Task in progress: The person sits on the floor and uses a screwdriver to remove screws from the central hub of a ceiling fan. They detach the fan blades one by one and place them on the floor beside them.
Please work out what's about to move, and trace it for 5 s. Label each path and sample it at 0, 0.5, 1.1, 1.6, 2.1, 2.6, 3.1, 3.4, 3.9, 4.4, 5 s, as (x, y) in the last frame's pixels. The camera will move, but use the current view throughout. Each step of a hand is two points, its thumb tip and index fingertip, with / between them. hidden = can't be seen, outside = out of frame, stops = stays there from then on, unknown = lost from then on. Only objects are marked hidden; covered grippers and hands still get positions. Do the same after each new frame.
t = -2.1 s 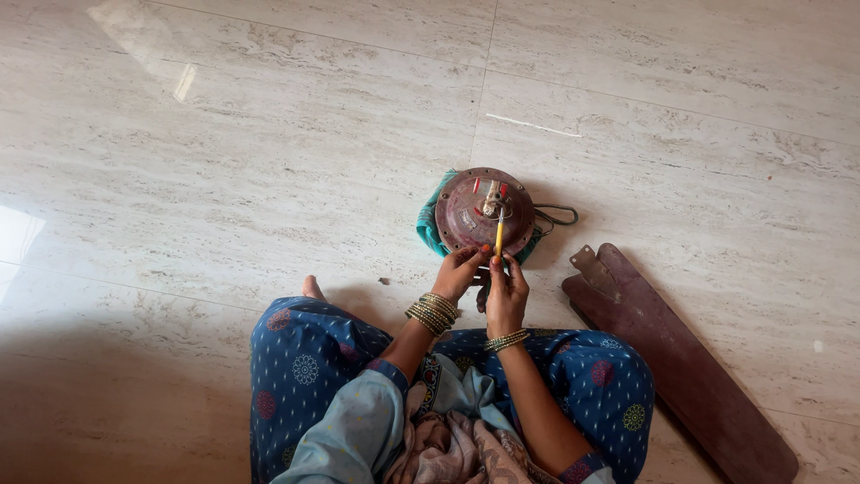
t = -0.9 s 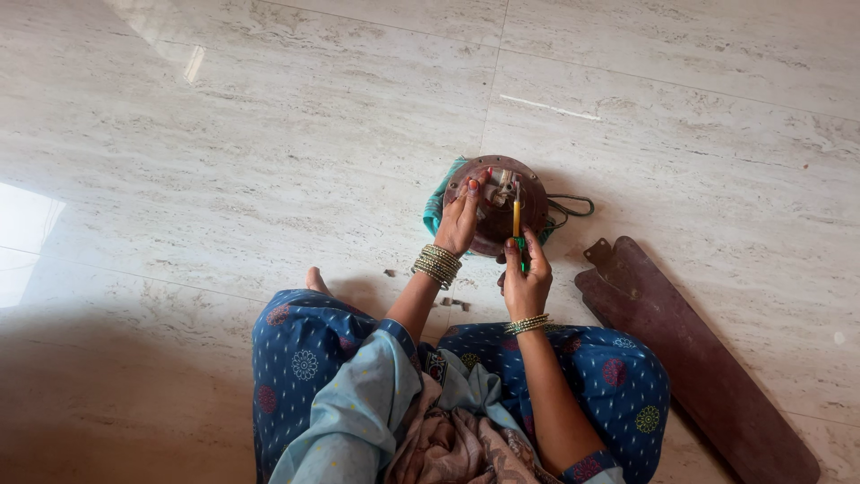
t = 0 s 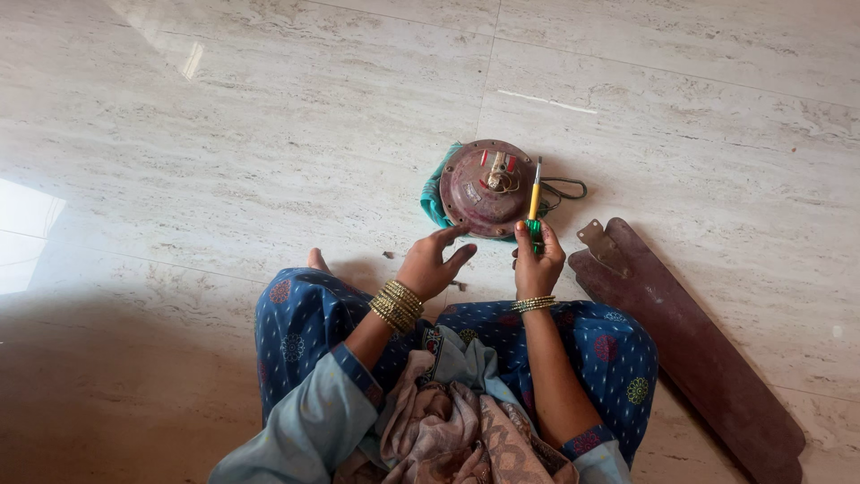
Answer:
screwdriver with green handle and yellow shaft: (533, 210) (519, 217) (498, 232) (492, 235) (493, 228) (497, 226) (500, 228) (499, 228) (496, 228) (521, 227) (501, 240)
left hand: (474, 247)/(466, 227) (465, 251)/(454, 241) (474, 262)/(483, 262) (483, 276)/(489, 274) (487, 270)/(491, 264) (488, 268)/(494, 262) (491, 269)/(497, 265) (490, 269)/(496, 269) (488, 271)/(495, 267) (487, 263)/(493, 263) (477, 252)/(485, 255)
right hand: (519, 223)/(525, 220) (510, 227)/(513, 221) (489, 236)/(490, 234) (482, 240)/(487, 231) (481, 231)/(487, 223) (484, 233)/(489, 224) (491, 233)/(491, 224) (490, 235)/(491, 224) (488, 234)/(486, 227) (511, 231)/(511, 228) (496, 244)/(497, 243)

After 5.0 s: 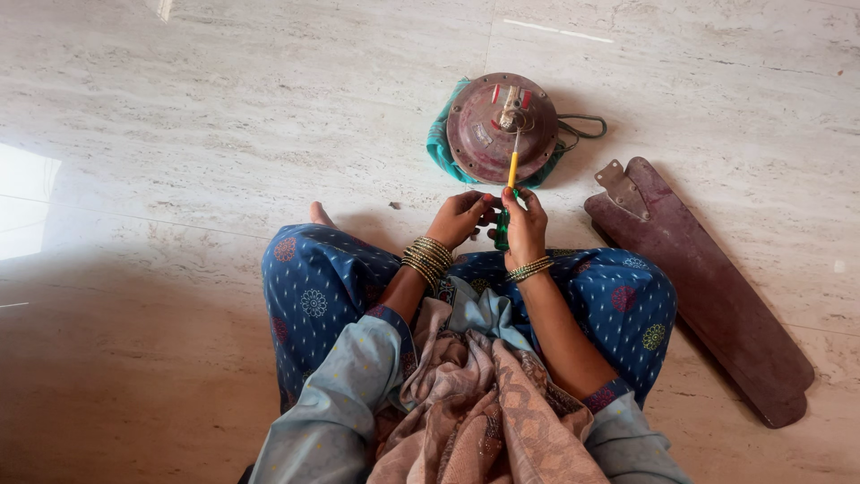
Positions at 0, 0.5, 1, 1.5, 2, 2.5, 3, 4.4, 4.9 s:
screwdriver with green handle and yellow shaft: (511, 186) (501, 185) (496, 188) (499, 183) (495, 184) (484, 181) (500, 183) (491, 185) (531, 175)
left hand: (485, 199)/(493, 202) (487, 195)/(492, 209) (487, 191)/(491, 211) (481, 188)/(493, 207) (477, 180)/(489, 207) (463, 171)/(471, 181) (473, 148)/(478, 103) (472, 221)/(461, 214) (484, 235)/(462, 244)
right hand: (505, 190)/(506, 189) (504, 190)/(494, 194) (503, 191)/(492, 193) (498, 185)/(497, 186) (509, 180)/(485, 195) (477, 194)/(477, 186) (490, 186)/(494, 186) (487, 203)/(497, 184) (511, 191)/(513, 181)

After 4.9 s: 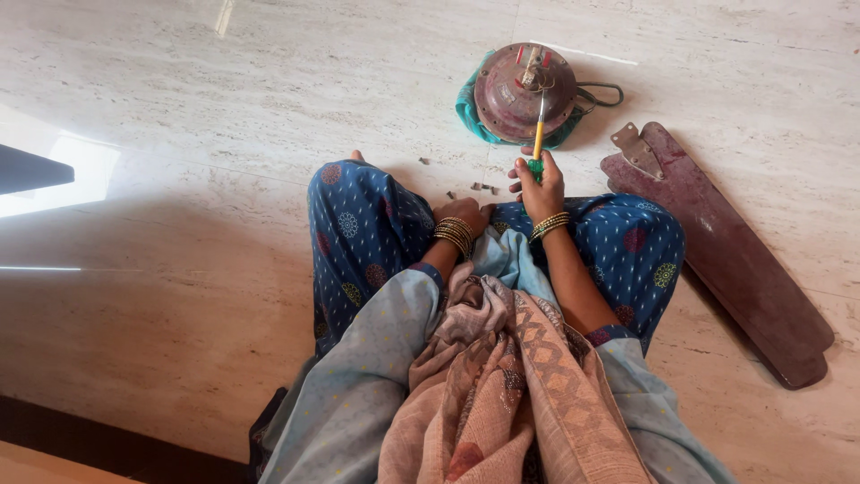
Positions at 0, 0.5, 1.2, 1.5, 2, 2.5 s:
screwdriver with green handle and yellow shaft: (537, 147) (531, 153) (495, 155) (479, 169) (479, 173) (481, 180)
left hand: (494, 207)/(473, 218) (490, 205)/(476, 208) (469, 147)/(456, 138) (472, 153)/(475, 157) (473, 151)/(474, 158) (468, 156)/(469, 163)
right hand: (518, 161)/(521, 153) (525, 163)/(525, 157) (489, 175)/(494, 167) (477, 185)/(482, 170) (475, 191)/(484, 171) (538, 162)/(554, 142)

